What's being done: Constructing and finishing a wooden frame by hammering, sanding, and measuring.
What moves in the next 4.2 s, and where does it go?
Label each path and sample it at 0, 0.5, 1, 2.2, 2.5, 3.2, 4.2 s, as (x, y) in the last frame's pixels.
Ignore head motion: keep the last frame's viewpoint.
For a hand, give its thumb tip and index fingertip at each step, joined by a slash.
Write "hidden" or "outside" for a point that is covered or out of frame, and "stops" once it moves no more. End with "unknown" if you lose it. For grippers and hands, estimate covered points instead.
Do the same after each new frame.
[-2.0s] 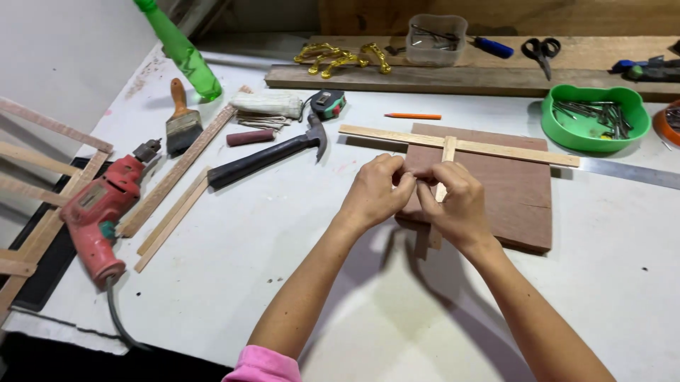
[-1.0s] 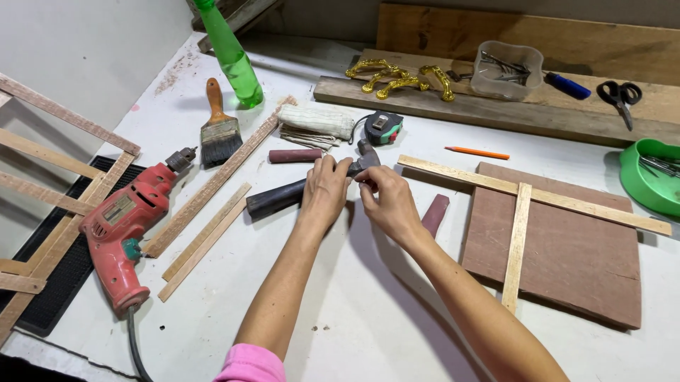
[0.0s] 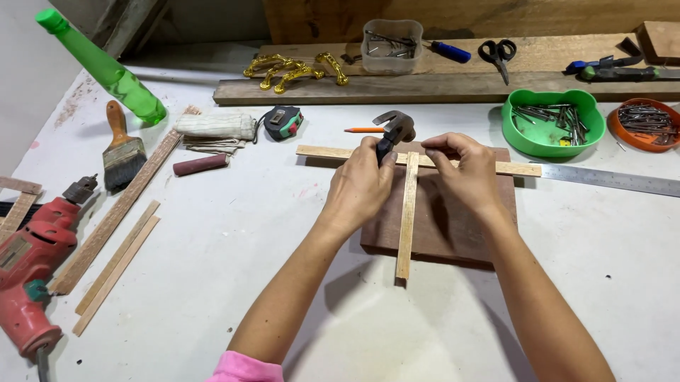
claw hammer with black handle: (367, 173) (366, 168) (363, 168) (358, 185) (358, 186) (352, 186) (363, 188)
small nail: (420, 143) (409, 147) (406, 149) hidden hidden hidden hidden
left hand: (391, 155)/(377, 152) (389, 156)/(376, 151) (387, 159)/(374, 155) (399, 161)/(385, 142) (396, 161)/(385, 146) (384, 162)/(374, 157) (397, 168)/(383, 150)
right hand: (431, 151)/(426, 142) (417, 151)/(413, 143) (413, 153)/(413, 142) (416, 154)/(427, 136) (417, 154)/(428, 136) (422, 169)/(421, 137) (421, 168)/(415, 155)

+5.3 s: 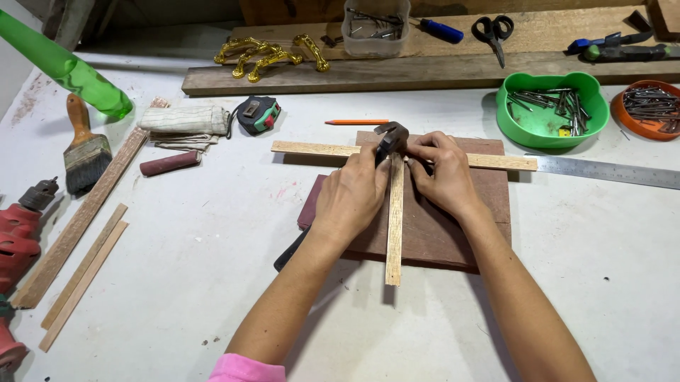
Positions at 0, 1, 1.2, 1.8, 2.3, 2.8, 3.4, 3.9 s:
claw hammer with black handle: (348, 191) (292, 226) (285, 229) (293, 229) (295, 226) (295, 224) (296, 219) (299, 228)
T-shaped wooden strip frame: (398, 170) (346, 191) (344, 191) (346, 195) stops
left hand: (383, 163)/(369, 152) (323, 192)/(313, 178) (316, 195)/(305, 181) (326, 198)/(312, 179) (327, 194)/(315, 176) (325, 190)/(313, 172) (325, 187)/(313, 172) (331, 198)/(318, 180)
right hand: (414, 164)/(408, 150) (357, 186)/(353, 172) (354, 185)/(349, 170) (358, 186)/(354, 172) (359, 187)/(356, 173) (360, 185)/(357, 173) (361, 186)/(357, 174) (361, 187)/(360, 164)

